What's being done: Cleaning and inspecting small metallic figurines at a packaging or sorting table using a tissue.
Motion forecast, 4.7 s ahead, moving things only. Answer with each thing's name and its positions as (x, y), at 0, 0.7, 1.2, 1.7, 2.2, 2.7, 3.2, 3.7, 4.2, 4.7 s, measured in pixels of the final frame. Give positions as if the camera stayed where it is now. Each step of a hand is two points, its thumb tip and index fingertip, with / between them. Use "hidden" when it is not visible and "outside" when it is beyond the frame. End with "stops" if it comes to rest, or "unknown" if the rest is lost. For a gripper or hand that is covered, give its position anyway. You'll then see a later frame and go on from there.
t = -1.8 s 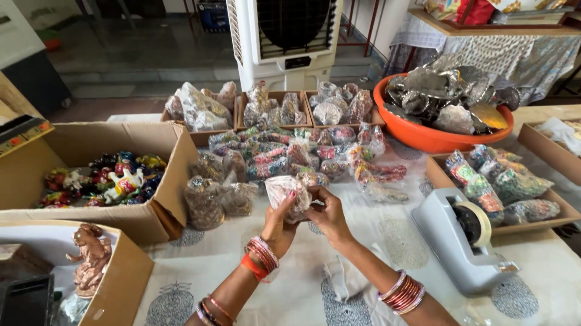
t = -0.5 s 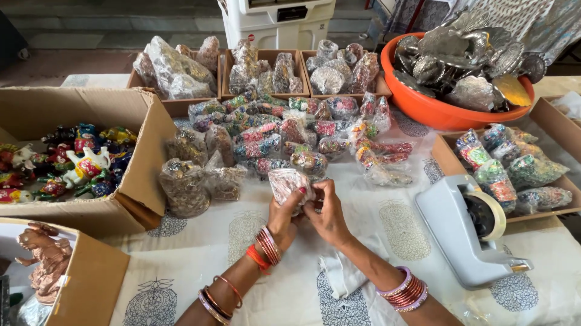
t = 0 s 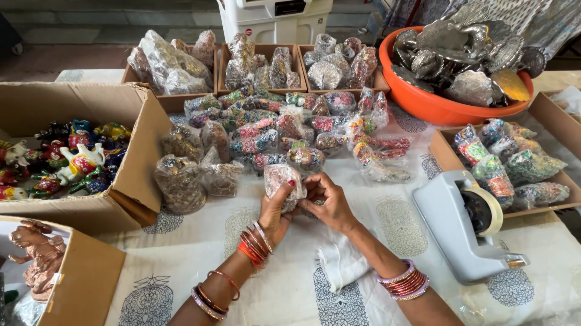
plastic-wrapped copper figurine: (284, 183) (301, 189) (312, 184) (302, 190) (304, 178) (297, 179) (264, 175) (254, 177) (248, 178) (248, 180)
left hand: (287, 184)/(293, 179) (315, 205)/(302, 177) (310, 207)/(309, 181) (295, 204)/(295, 175) (287, 189)/(278, 167) (285, 191)/(278, 178) (256, 193)/(243, 176) (257, 212)/(235, 183) (259, 220)/(249, 199) (258, 218)/(245, 197)
right hand: (299, 202)/(305, 178) (306, 210)/(313, 193) (317, 202)/(328, 188) (304, 209)/(321, 168) (307, 193)/(311, 174) (300, 194)/(303, 176) (268, 195)/(273, 167) (259, 195)/(266, 171) (259, 192)/(263, 173) (255, 195)/(265, 170)

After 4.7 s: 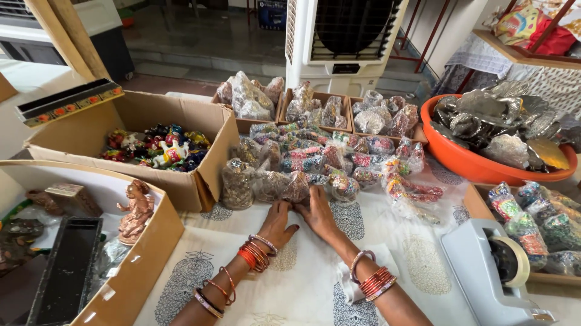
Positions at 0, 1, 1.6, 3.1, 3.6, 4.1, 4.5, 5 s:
plastic-wrapped copper figurine: (296, 188) (339, 210) stops
bare copper deity figurine: (135, 212) (119, 218) (152, 201) (334, 220) (429, 248) (461, 278) (378, 244) (340, 230)
left hand: (296, 226)/(288, 205) (122, 221)/(122, 205) (142, 234)/(128, 213) (336, 251)/(320, 223) (425, 252)/(421, 246) (442, 303)/(459, 265) (377, 270)/(378, 230) (345, 229)/(344, 216)
right hand: (296, 206)/(309, 186) (293, 245)/(293, 208) (300, 251)/(296, 228) (372, 227)/(368, 218) unknown

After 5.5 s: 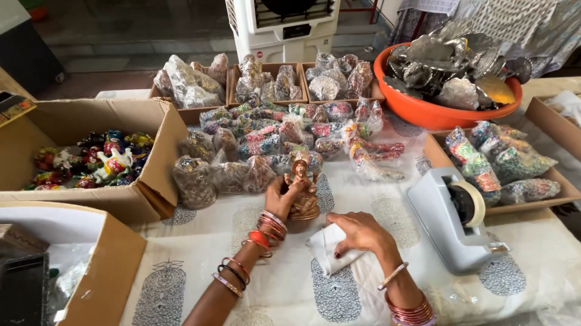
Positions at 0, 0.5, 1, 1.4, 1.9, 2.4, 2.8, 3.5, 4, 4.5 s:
bare copper deity figurine: (301, 192) (314, 185) (300, 177) (311, 190) (307, 185) (307, 178) (301, 172) (300, 173) (310, 179) (304, 178)
white tissue: (330, 248) (350, 162) (313, 168) (305, 168) (302, 175) (303, 180) (312, 179) (315, 171) (321, 169) (320, 168)
left hand: (299, 183)/(294, 181) (306, 172)/(303, 164) (287, 163)/(300, 160) (298, 170)/(307, 158) (286, 161)/(305, 159) (284, 166)/(299, 160) (283, 167)/(297, 158) stops
right hand: (339, 256)/(329, 226) (364, 158)/(364, 143) (312, 196)/(306, 171) (314, 186)/(303, 165) (308, 192)/(299, 168) (315, 191)/(301, 180) (317, 193)/(304, 190) (324, 186)/(312, 180) (332, 182)/(320, 176) (337, 182)/(322, 175)

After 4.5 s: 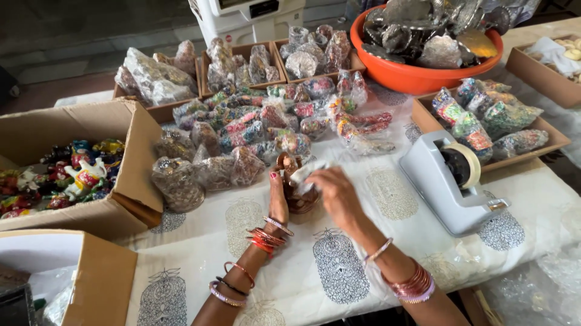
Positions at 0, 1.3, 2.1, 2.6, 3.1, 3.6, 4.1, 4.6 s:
bare copper deity figurine: (294, 184) (276, 220) (283, 222) (295, 197) (283, 181) (286, 184) (281, 186) (280, 185)
white tissue: (307, 174) (326, 209) (327, 209) (332, 171) (300, 182) (304, 187) (288, 195) (286, 196)
left hand: (273, 173)/(284, 162) (281, 179)/(293, 215) (280, 182)/(299, 221) (277, 168)/(306, 183) (267, 167)/(278, 162) (276, 173)/(282, 169) (258, 170)/(274, 171) (254, 175)/(270, 176)
right hand: (326, 186)/(310, 181) (323, 185)/(324, 189) (311, 197)/(309, 187) (336, 162)/(333, 159) (301, 194)/(304, 175) (307, 185)/(305, 172) (300, 201)/(291, 195) (299, 203)/(286, 200)

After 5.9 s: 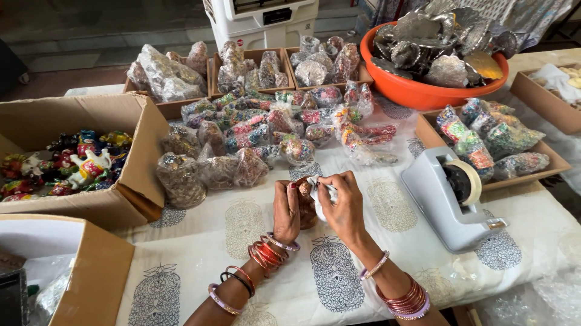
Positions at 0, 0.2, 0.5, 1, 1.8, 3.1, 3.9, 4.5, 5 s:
bare copper deity figurine: (304, 201) (300, 199) (302, 199) (299, 194) (300, 195) (301, 198) (273, 193) stops
white tissue: (320, 195) (314, 202) (317, 200) (320, 192) (313, 196) (318, 190) (286, 202) (287, 207) (288, 209)
left hand: (291, 185)/(293, 188) (286, 186)/(289, 187) (287, 186)/(290, 188) (282, 183)/(285, 185) (283, 184)/(288, 185) (281, 182)/(288, 185) (262, 185)/(270, 181) (260, 185)/(268, 183) (263, 182)/(275, 182)
right hand: (319, 188)/(322, 182) (313, 197)/(314, 193) (322, 186)/(325, 181) (325, 184)/(327, 179) (310, 196)/(311, 190) (324, 195)/(319, 188) (306, 206)/(291, 209) (290, 229)/(278, 230) (300, 220)/(287, 224)

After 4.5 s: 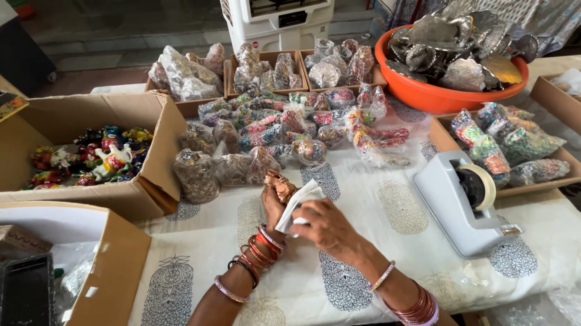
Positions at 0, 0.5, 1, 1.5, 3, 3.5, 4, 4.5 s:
bare copper deity figurine: (283, 192) (287, 191) (298, 199) (289, 195) (294, 198) (292, 197) (294, 199) (293, 194)
white tissue: (300, 205) (301, 206) (318, 195) (302, 203) (312, 203) (310, 199) stops
left hand: (272, 183)/(280, 181) (275, 180)/(287, 180) (275, 190)/(266, 175) (291, 172)/(278, 172) (285, 184)/(287, 174) (282, 184)/(280, 170) (281, 184)/(279, 170) (279, 176)/(279, 166)
right hand: (302, 226)/(290, 227) (313, 218)/(299, 221) (327, 200)/(318, 192) (320, 207)/(309, 202) (323, 204)/(313, 203) stops

